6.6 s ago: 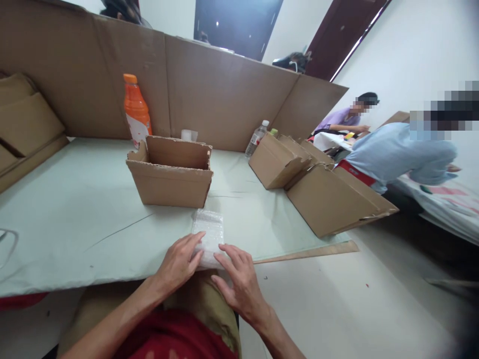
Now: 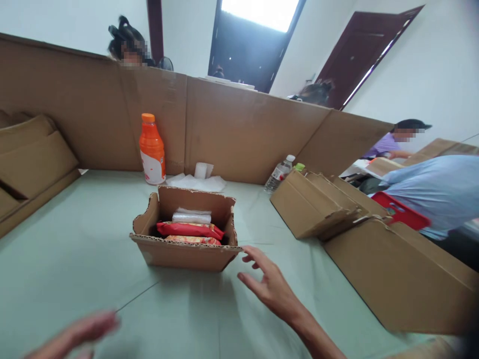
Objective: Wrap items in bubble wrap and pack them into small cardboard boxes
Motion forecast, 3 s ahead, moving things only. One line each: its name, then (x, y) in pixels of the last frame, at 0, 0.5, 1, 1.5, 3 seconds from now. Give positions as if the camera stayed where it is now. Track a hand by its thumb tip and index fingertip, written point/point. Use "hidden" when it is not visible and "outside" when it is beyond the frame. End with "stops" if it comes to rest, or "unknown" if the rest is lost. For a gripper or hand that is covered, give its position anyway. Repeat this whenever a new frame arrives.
small cardboard box with red snack packs: (187, 234) (242, 265) (233, 266) (365, 277) (357, 265)
right hand: (241, 271)/(238, 248) (269, 307)/(269, 281) (271, 328)/(300, 268) (371, 311)/(445, 320) (210, 333)/(203, 309)

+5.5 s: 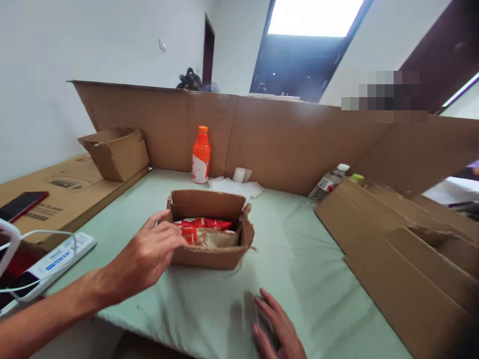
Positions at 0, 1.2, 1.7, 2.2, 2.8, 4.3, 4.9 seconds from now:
small cardboard box with red and beige snack packs: (210, 231) (193, 215) (194, 215) (196, 216) (217, 212) (224, 212) (224, 212)
bubble wrap sheet: hidden hidden (239, 190) (285, 243) (283, 237) (281, 251) (273, 295)
left hand: (170, 243)/(186, 246) (174, 236)/(172, 226) unknown
right hand: (257, 326)/(253, 299) (259, 214)/(252, 209) (253, 188)/(249, 188) (306, 242)/(302, 237) (240, 250)/(240, 236) (297, 283)/(285, 279) (284, 316)/(277, 303)

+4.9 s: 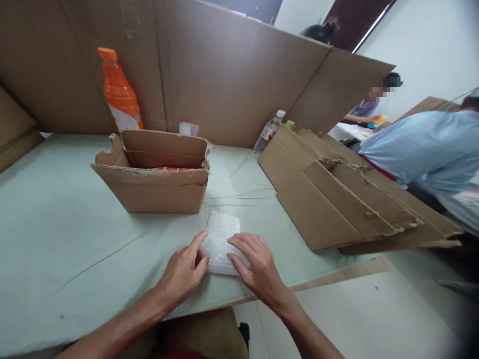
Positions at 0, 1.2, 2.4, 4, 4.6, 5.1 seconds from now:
small cardboard box with red and beige snack packs: (159, 175) (159, 175) (157, 187) (186, 199) (255, 176) (274, 164)
bubble wrap sheet: (221, 242) (220, 247) (248, 225) (186, 208) hidden hidden
left hand: (204, 257)/(208, 234) (199, 258)/(191, 234) (125, 220)/(141, 221) (153, 221)/(152, 204) (224, 178)/(216, 172) (252, 175)/(248, 164)
right hand: (231, 255)/(225, 247) (232, 263)/(224, 258) (259, 238)/(259, 232) (220, 228)/(221, 212) (263, 210)/(275, 195) (268, 206)/(276, 190)

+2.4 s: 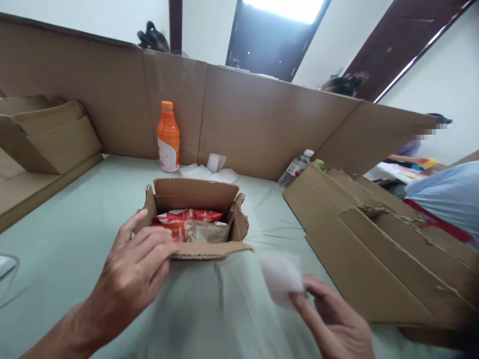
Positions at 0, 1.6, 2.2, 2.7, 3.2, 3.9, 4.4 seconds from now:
small cardboard box with red and beige snack packs: (195, 221) (215, 235) (282, 216) (302, 205) (309, 204) (302, 199) (302, 199)
bubble wrap sheet: (281, 276) (212, 242) hidden hidden hidden hidden hidden
left hand: (165, 251)/(178, 254) (180, 252)/(181, 233) (248, 213)/(240, 205) (277, 212)/(272, 200) (278, 224)/(280, 208) (255, 352)/(266, 323) (192, 295)/(203, 284)
right hand: (293, 294)/(293, 287) (244, 270)/(245, 251) (290, 255)/(304, 239) (295, 250)/(304, 232) (291, 255)/(285, 245) (279, 253)/(276, 242) (175, 253)/(170, 237)

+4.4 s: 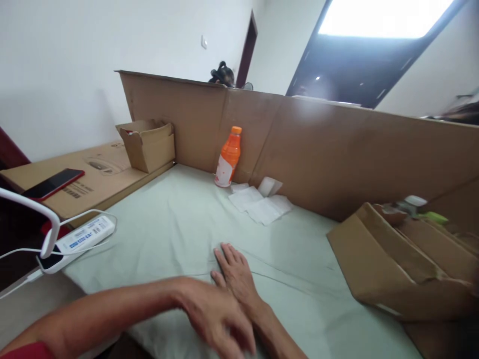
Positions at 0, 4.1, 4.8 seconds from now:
small cardboard box with white snack bag: (148, 145) (209, 231) (221, 230)
left hand: (241, 330)/(251, 324) (180, 250)/(177, 241) (183, 248)/(181, 244)
right hand: (216, 271)/(213, 252) outside (254, 290)/(261, 257)

